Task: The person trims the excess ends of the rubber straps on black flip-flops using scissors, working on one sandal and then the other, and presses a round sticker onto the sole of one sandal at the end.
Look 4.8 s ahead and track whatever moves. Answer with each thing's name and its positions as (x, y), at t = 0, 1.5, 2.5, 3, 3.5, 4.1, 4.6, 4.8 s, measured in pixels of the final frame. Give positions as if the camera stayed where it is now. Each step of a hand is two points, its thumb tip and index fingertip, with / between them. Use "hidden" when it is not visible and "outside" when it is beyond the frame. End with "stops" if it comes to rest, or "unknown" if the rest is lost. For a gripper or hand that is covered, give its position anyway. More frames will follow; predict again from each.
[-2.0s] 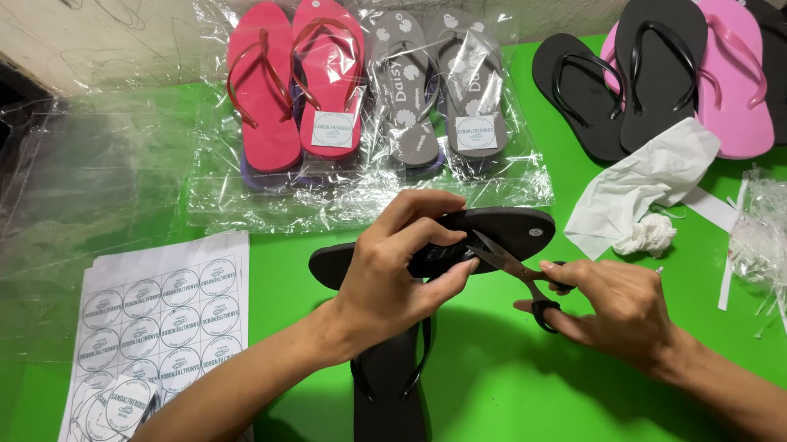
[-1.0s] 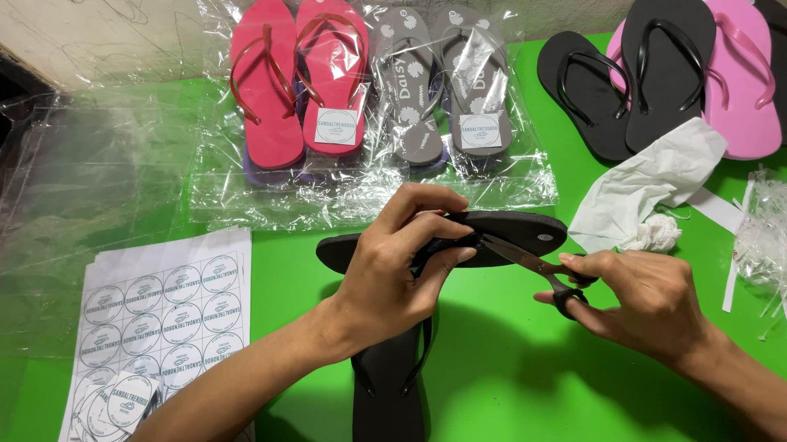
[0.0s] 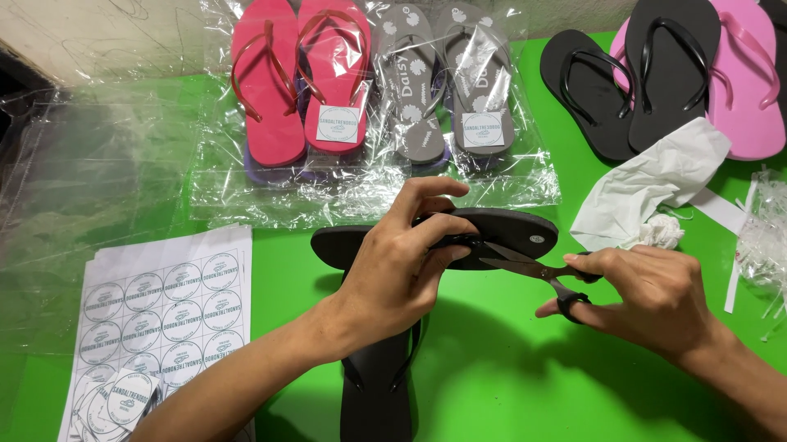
black flip-flop: (443, 241) (444, 242) (444, 243) (455, 237) (457, 234) (463, 238) stops
black-handled scissors: (545, 273) (547, 276) (549, 277) (538, 292) (548, 288) (553, 286) stops
left hand: (461, 244)/(470, 231) (470, 248)/(470, 237) (472, 253)/(472, 242) (476, 248)/(471, 240) (484, 263)/(473, 256) (486, 266)/(475, 260) (490, 270)/(478, 265) (492, 270)/(480, 266)
right hand: (541, 304)/(578, 266) (532, 307)/(576, 273) (537, 304)/(574, 278) (517, 340)/(565, 296) (523, 317)/(574, 289) (545, 302)/(585, 286) (534, 311)/(583, 292) (534, 312)/(582, 294)

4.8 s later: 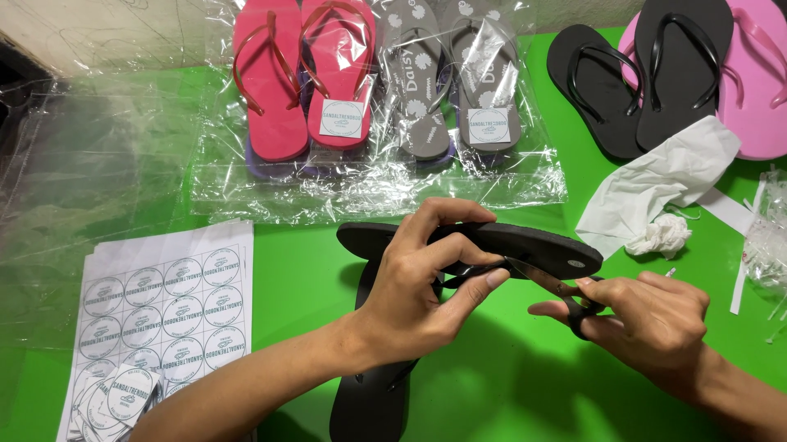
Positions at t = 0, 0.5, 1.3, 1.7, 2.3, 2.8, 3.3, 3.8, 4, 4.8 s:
black-handled scissors: (561, 289) (559, 293) (567, 298) (564, 298) (571, 295) (573, 293) (582, 289) (585, 291) (585, 292) (580, 296)
left hand: (501, 272)/(489, 267) (492, 260)/(493, 254) (486, 263)/(487, 262) stops
right hand: (539, 312)/(589, 296) (530, 326)/(587, 291) (540, 322)/(596, 293) (543, 314)/(596, 298) (548, 307)/(607, 299) (546, 309)/(606, 292) (605, 298)/(620, 277) (605, 301)/(616, 275) (605, 305)/(614, 275) (558, 317)/(613, 293)

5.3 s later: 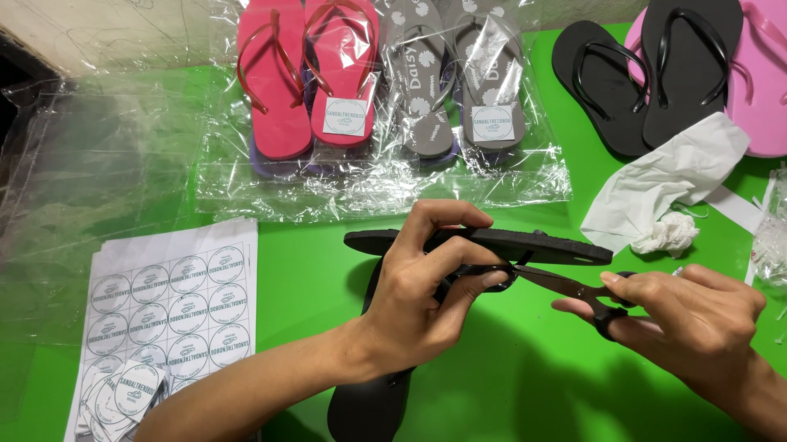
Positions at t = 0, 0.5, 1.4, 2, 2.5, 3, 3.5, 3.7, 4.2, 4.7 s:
black flip-flop: (480, 241) (477, 233) (480, 236) (475, 236) (474, 233) (472, 234) (465, 232) (469, 235) (479, 236) (478, 238)
right hand: (566, 312)/(614, 281) (551, 330)/(612, 287) (555, 309)/(607, 289) (580, 311)/(610, 282) (564, 302)/(620, 277) (602, 312)/(618, 276) (589, 310)/(611, 277) (586, 306)/(613, 276) (599, 286)/(620, 267) (593, 293)/(617, 267)

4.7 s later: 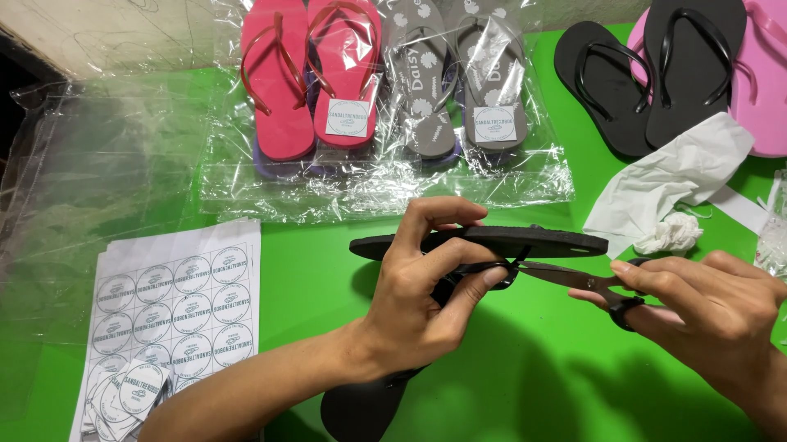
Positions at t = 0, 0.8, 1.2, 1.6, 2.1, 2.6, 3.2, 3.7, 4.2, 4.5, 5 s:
black flip-flop: (480, 238) (478, 244) (480, 244) (480, 248) (480, 248) (473, 250) stops
left hand: (496, 268)/(491, 264) (498, 268)/(493, 273) (497, 271)/(495, 275) (498, 273)/(496, 281) (494, 274)/(497, 280) (491, 273)/(497, 278) (494, 277)/(498, 279) (499, 278)/(496, 275) (494, 264)/(504, 245) (497, 267)/(492, 254) (507, 279)/(476, 254)
right hand: (596, 294)/(619, 268) (587, 310)/(622, 279) (590, 311)/(618, 280) (586, 314)/(624, 282) (582, 311)/(624, 280) (586, 311)/(621, 282) (579, 311)/(621, 284) (576, 321)/(626, 289) (575, 305)/(627, 283) (572, 306)/(625, 284) (573, 317)/(625, 288)

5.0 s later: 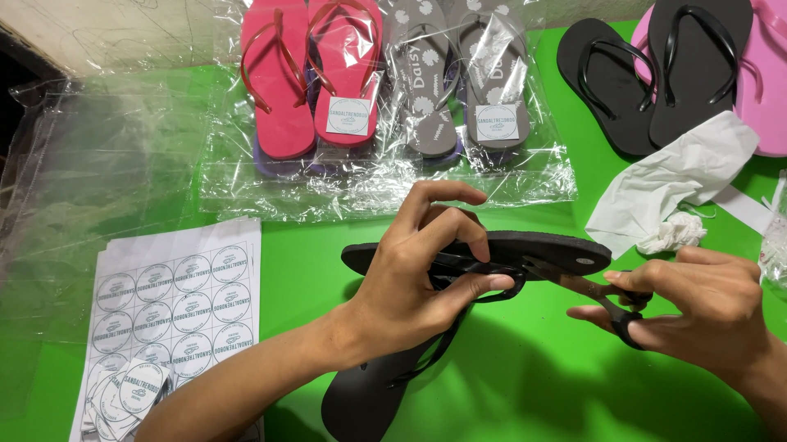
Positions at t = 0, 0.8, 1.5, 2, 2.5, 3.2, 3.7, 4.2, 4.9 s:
black flip-flop: (477, 254) (479, 259) (476, 261) (459, 199) (454, 240) (465, 237) (498, 227) (506, 217) (503, 224)
black-handled scissors: (596, 291) (591, 299) (598, 296) (597, 296) (563, 305) (561, 301) (569, 270) (579, 265) (568, 312)
left hand: (509, 280)/(478, 255) (508, 284)/(487, 263) (506, 279)/(488, 261) (438, 215)/(421, 192) (414, 167)/(399, 173) (421, 175)/(405, 180) (479, 237)/(438, 165) (496, 272)/(440, 154) (505, 284)/(435, 170)
right hand: (576, 318)/(628, 289) (573, 320)/(623, 295) (577, 319)/(631, 298) (575, 318)/(625, 287) (551, 357)/(568, 304) (562, 368)/(565, 313) (543, 313)/(566, 294) (548, 309)/(563, 283) (538, 352)/(550, 301)

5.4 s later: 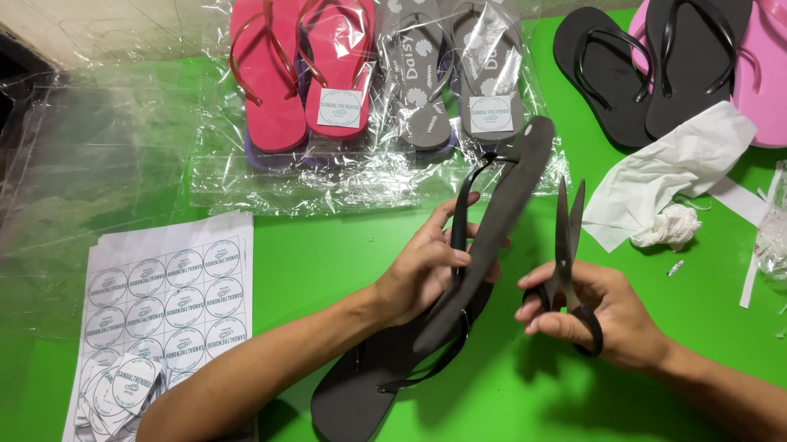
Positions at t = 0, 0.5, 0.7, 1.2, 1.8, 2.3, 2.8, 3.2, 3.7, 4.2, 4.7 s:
black flip-flop: (494, 233) (485, 267) (491, 269) (485, 263) (466, 240) (461, 222) (503, 188) (520, 175) (487, 165) (512, 157) (523, 157)
black-handled scissors: (563, 265) (588, 228) (592, 226) (599, 218) (549, 275) (540, 296) (578, 269) (579, 266) (548, 292) (562, 302) (563, 311)
left hand: (463, 261)/(480, 202) (461, 241)/(527, 261) (462, 243)/(523, 278) (475, 248)/(515, 259) (456, 225)/(497, 238) (424, 206)/(468, 206) (488, 281)/(493, 229) (486, 273)/(454, 175) (484, 267)/(482, 205) (482, 262)/(483, 207) (484, 269)/(486, 214)
right hand: (538, 327)/(523, 290) (556, 264)/(554, 246) (558, 260)/(562, 272) (571, 252)/(574, 223) (535, 314)/(547, 265) (533, 337)/(548, 283) (542, 303)/(565, 271) (542, 301)/(567, 274) (544, 350)/(571, 304) (552, 344)/(595, 302) (560, 360)/(594, 320)

